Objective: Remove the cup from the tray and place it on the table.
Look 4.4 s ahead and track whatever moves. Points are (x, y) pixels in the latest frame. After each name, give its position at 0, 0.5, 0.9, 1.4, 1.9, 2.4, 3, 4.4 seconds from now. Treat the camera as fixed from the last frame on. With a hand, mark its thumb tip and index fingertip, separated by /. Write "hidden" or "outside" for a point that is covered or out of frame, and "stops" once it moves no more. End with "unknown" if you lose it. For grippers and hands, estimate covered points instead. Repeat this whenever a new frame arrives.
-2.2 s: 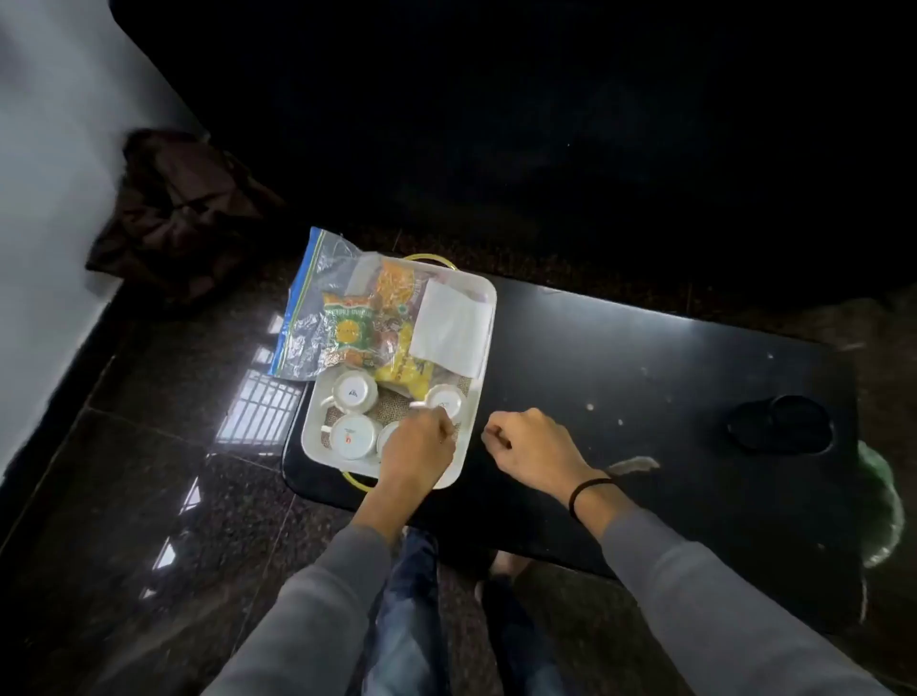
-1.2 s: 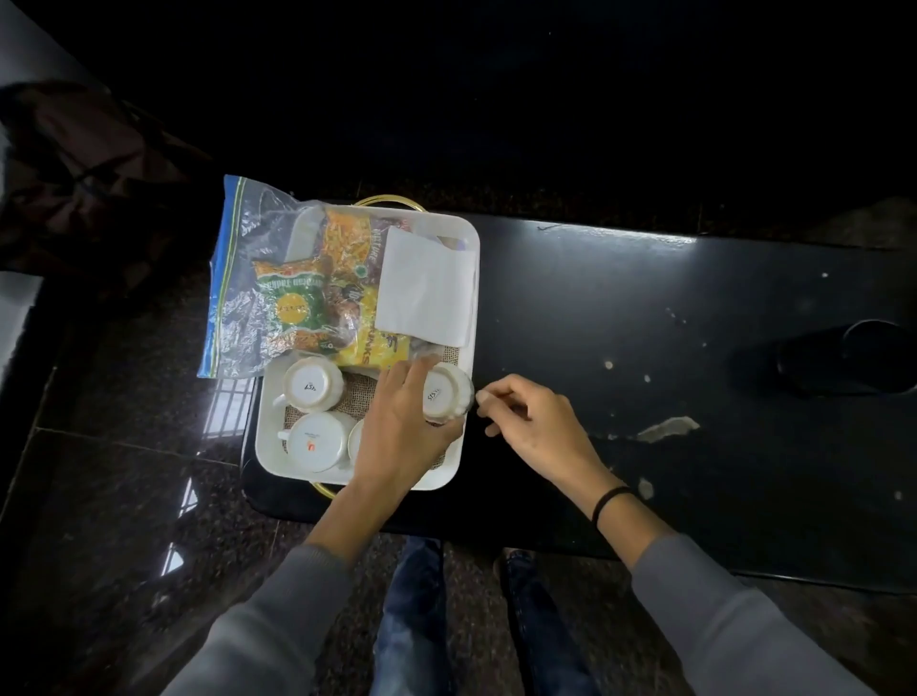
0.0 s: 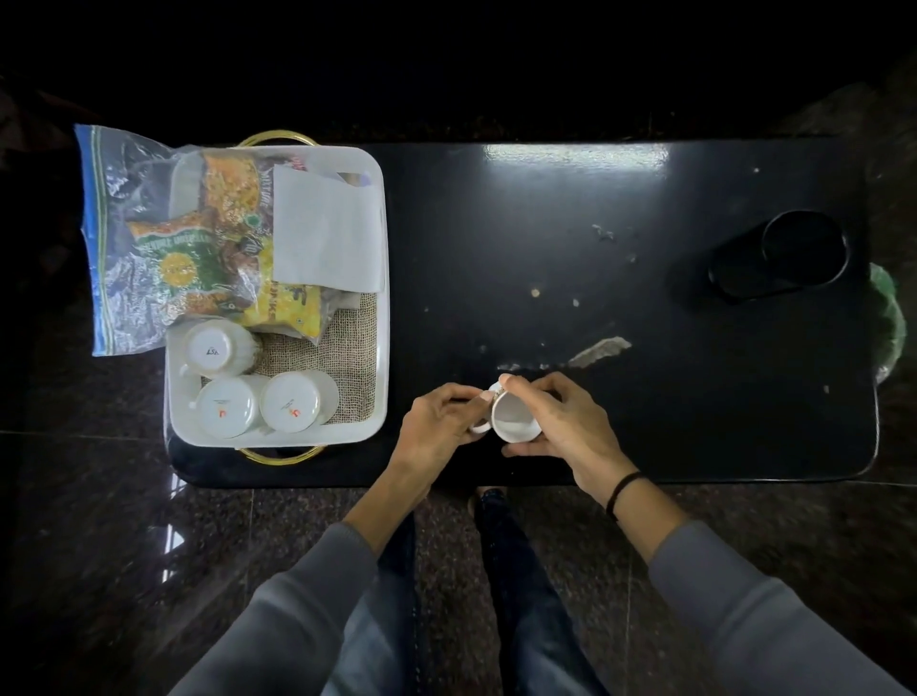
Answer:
white patterned cup: (221, 349) (221, 349) (221, 349) (221, 349) (227, 341) (235, 342) (300, 308) (629, 400)
left hand: (491, 393)/(488, 398) (484, 393)/(484, 394) (425, 379)/(427, 360) (332, 401)/(309, 356) (228, 360)/(207, 339) (245, 353)/(207, 314) (304, 306)/(266, 273) (589, 383)/(600, 381)
right hand: (502, 380)/(518, 403) (496, 370)/(532, 403) (451, 352)/(479, 359) (330, 387)/(340, 387) (285, 350)/(296, 355) (275, 336)/(289, 344) (306, 357)/(298, 278) (606, 416)/(640, 384)

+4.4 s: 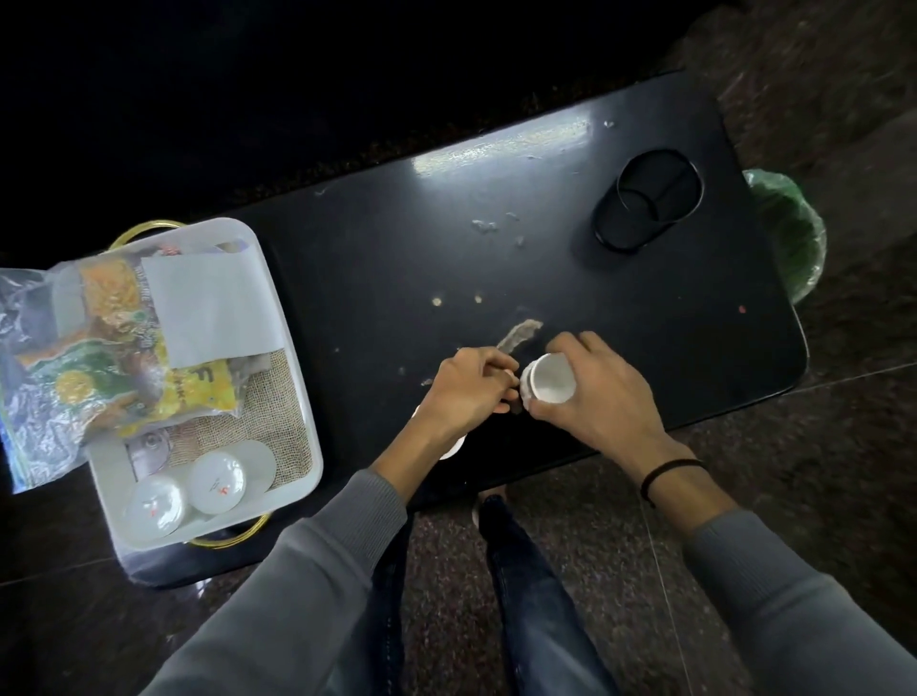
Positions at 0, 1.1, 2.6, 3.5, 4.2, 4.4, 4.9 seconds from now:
plain white mug: (229, 476) (229, 476) (240, 398) (400, 352) stops
left hand: (502, 375)/(514, 369) (447, 361)/(450, 337) (212, 378)/(247, 381) (367, 369)/(386, 365) (303, 367)/(319, 366) (222, 387)/(238, 386) (172, 511)/(167, 456)
right hand: (526, 402)/(551, 361) (461, 373)/(465, 351) (236, 357)/(238, 364) (360, 353)/(413, 323) (311, 340)/(345, 321) (236, 373)/(261, 369) (200, 475)/(192, 469)

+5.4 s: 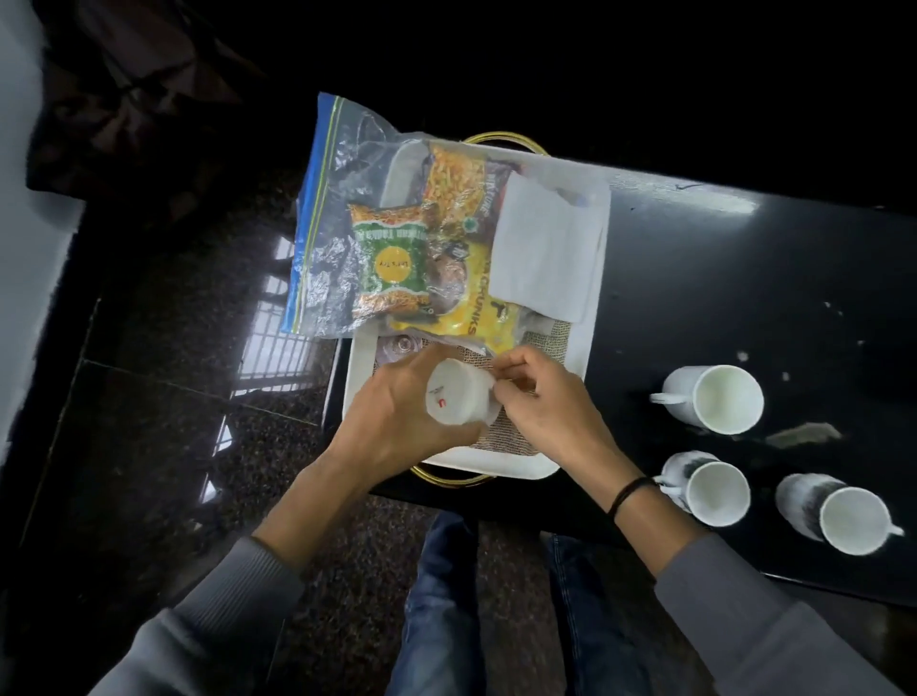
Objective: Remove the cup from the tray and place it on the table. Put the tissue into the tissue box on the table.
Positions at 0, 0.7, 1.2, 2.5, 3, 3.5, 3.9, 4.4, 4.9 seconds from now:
plain white mug: (461, 393) (798, 385) (871, 432) (852, 433) stops
white paper tissue: (546, 248) (546, 248) (546, 248) (546, 248) (546, 248) (540, 231) (555, 234) (646, 233) (812, 302)
left hand: (486, 425)/(462, 360) (854, 400)/(793, 350) (851, 441)/(824, 380) (746, 338)/(739, 294) (513, 265)/(491, 222) (526, 241)/(497, 220) (534, 238)/(534, 221) (595, 249)/(581, 230) (729, 285)/(747, 277)
right hand: (495, 378)/(487, 365) (879, 380)/(843, 358) (859, 454)/(903, 395) (738, 346)/(780, 264) (530, 288)/(545, 236) (527, 289)/(534, 246) (574, 257)/(606, 139) (654, 227)/(638, 225) (837, 318)/(826, 290)

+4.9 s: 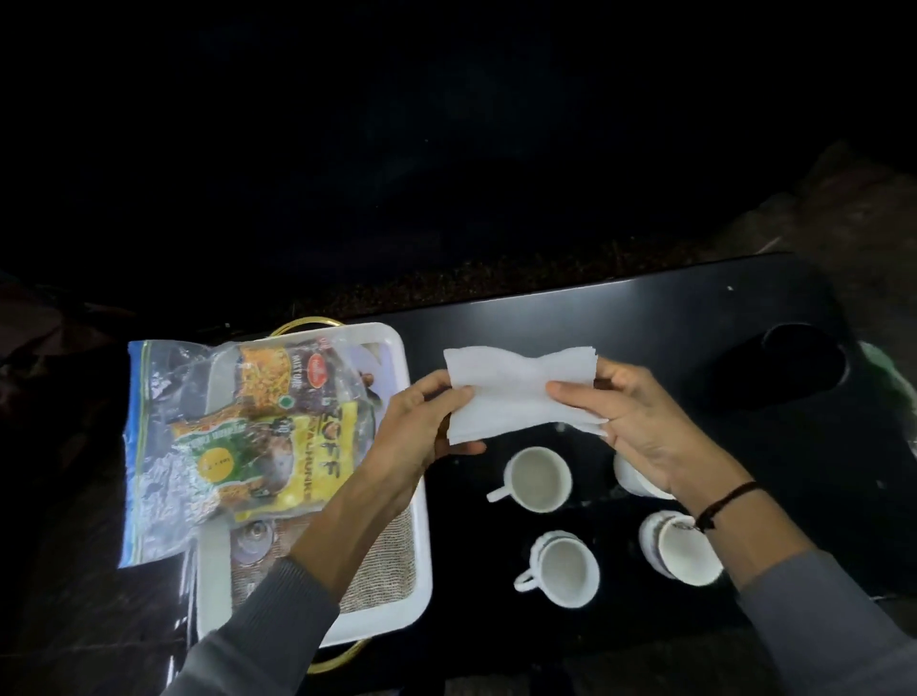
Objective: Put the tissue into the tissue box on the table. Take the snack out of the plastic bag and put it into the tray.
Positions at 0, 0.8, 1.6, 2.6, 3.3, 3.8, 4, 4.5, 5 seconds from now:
white paper tissue: (521, 390) (907, 363) (856, 338) (697, 382) stops
clear zip bag with blue seal: (229, 442) (229, 442) (229, 442) (229, 442) (250, 431) (252, 431) (252, 434) (280, 434) (291, 445)
green snack packet: (216, 464) (216, 464) (216, 464) (216, 464) (216, 464) (228, 461) (242, 464) hidden hidden
yellow soya chunks packet: (302, 459) (302, 459) (302, 459) (302, 459) (302, 459) (285, 475) (278, 491) hidden hidden
left hand: (472, 392)/(482, 382) (740, 380)/(741, 370) (738, 377)/(749, 369) (443, 416)/(459, 408) (159, 479)/(138, 443) (126, 452)/(135, 454) (154, 460)/(148, 460) (186, 466)/(208, 466) (172, 461)/(187, 477)
right hand: (552, 392)/(541, 372) outside/(911, 343) (837, 344)/(860, 314) (469, 410)/(473, 403) (260, 452)/(266, 450) (247, 450)/(246, 450) (211, 451)/(225, 454) (193, 429)/(207, 465) (230, 423)/(252, 436)

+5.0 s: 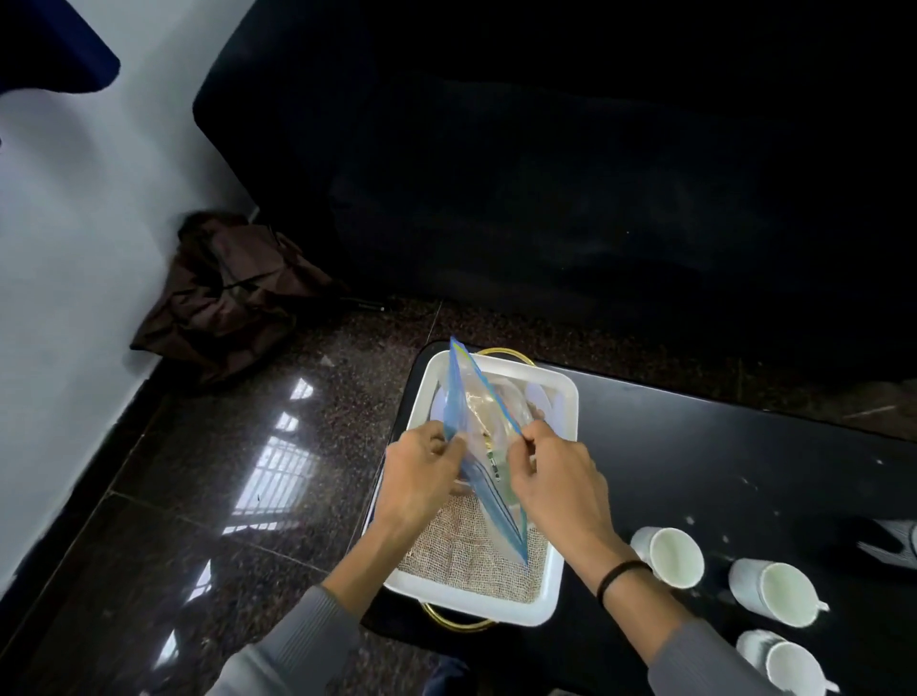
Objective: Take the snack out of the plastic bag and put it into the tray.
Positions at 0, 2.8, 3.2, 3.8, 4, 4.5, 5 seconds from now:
clear zip bag with blue seal: (489, 448) (541, 468) (520, 461) (456, 480) (453, 484) (460, 505) (480, 531)
green snack packet: hidden hidden (497, 434) (587, 438) (582, 435) (579, 401) (509, 393)
brown and orange snack mixture packet: hidden (479, 497) (461, 489) (399, 524) (400, 520) (403, 531) (417, 546)
yellow soya chunks packet: hidden (514, 394) (456, 398) (420, 438) (417, 437) (426, 451) (449, 469)
left hand: (459, 437)/(464, 452) (455, 403)/(474, 426) (424, 413)/(435, 434) (363, 456)/(378, 469) (365, 454)/(378, 470) (376, 450)/(386, 464) (394, 457)/(406, 476)

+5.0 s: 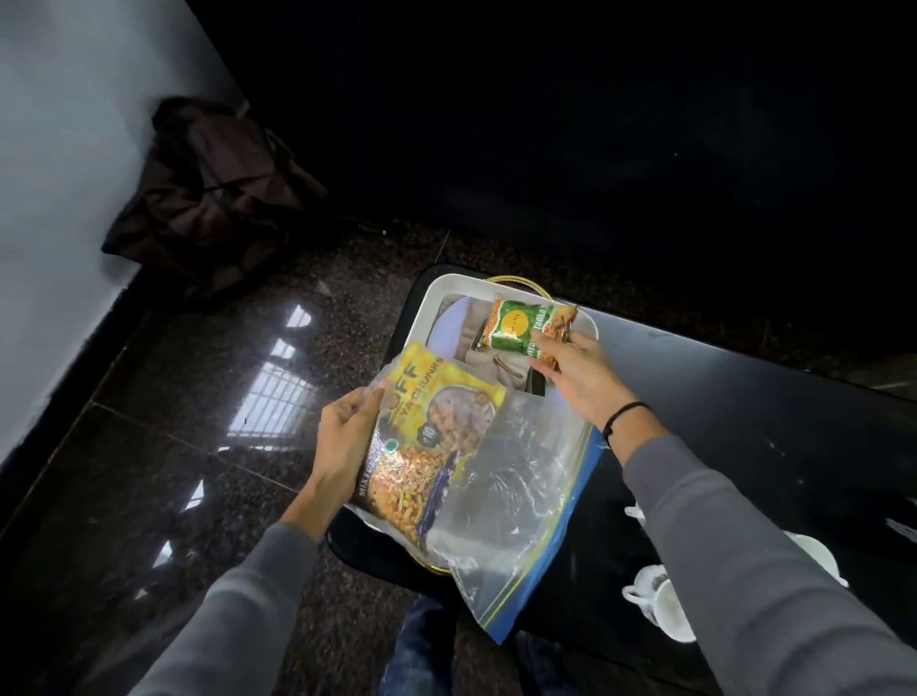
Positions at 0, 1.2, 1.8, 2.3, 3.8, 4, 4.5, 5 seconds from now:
clear zip bag with blue seal: (473, 474) (536, 461) (507, 451) (474, 490) (505, 531) (522, 543) (462, 473) (448, 519)
brown and orange snack mixture packet: (403, 485) (484, 513) (645, 476) (762, 418) (515, 423) stops
yellow soya chunks packet: (444, 406) (489, 389) (463, 407) (442, 439) (471, 458) (494, 475) (560, 473) (654, 419)
left hand: (383, 387)/(396, 410) (431, 386)/(443, 407) (409, 420)/(395, 428) (392, 428)/(392, 426) (410, 461)/(419, 463) (433, 434)/(457, 454) (349, 421)/(366, 444) (395, 447)/(401, 464)
right hand: (530, 338)/(533, 334) (487, 499)/(491, 485) (622, 432)/(617, 438) (701, 376)/(706, 378) (539, 496)/(527, 484) (488, 495)/(500, 482) (572, 467)/(572, 470) (658, 413)/(660, 405)

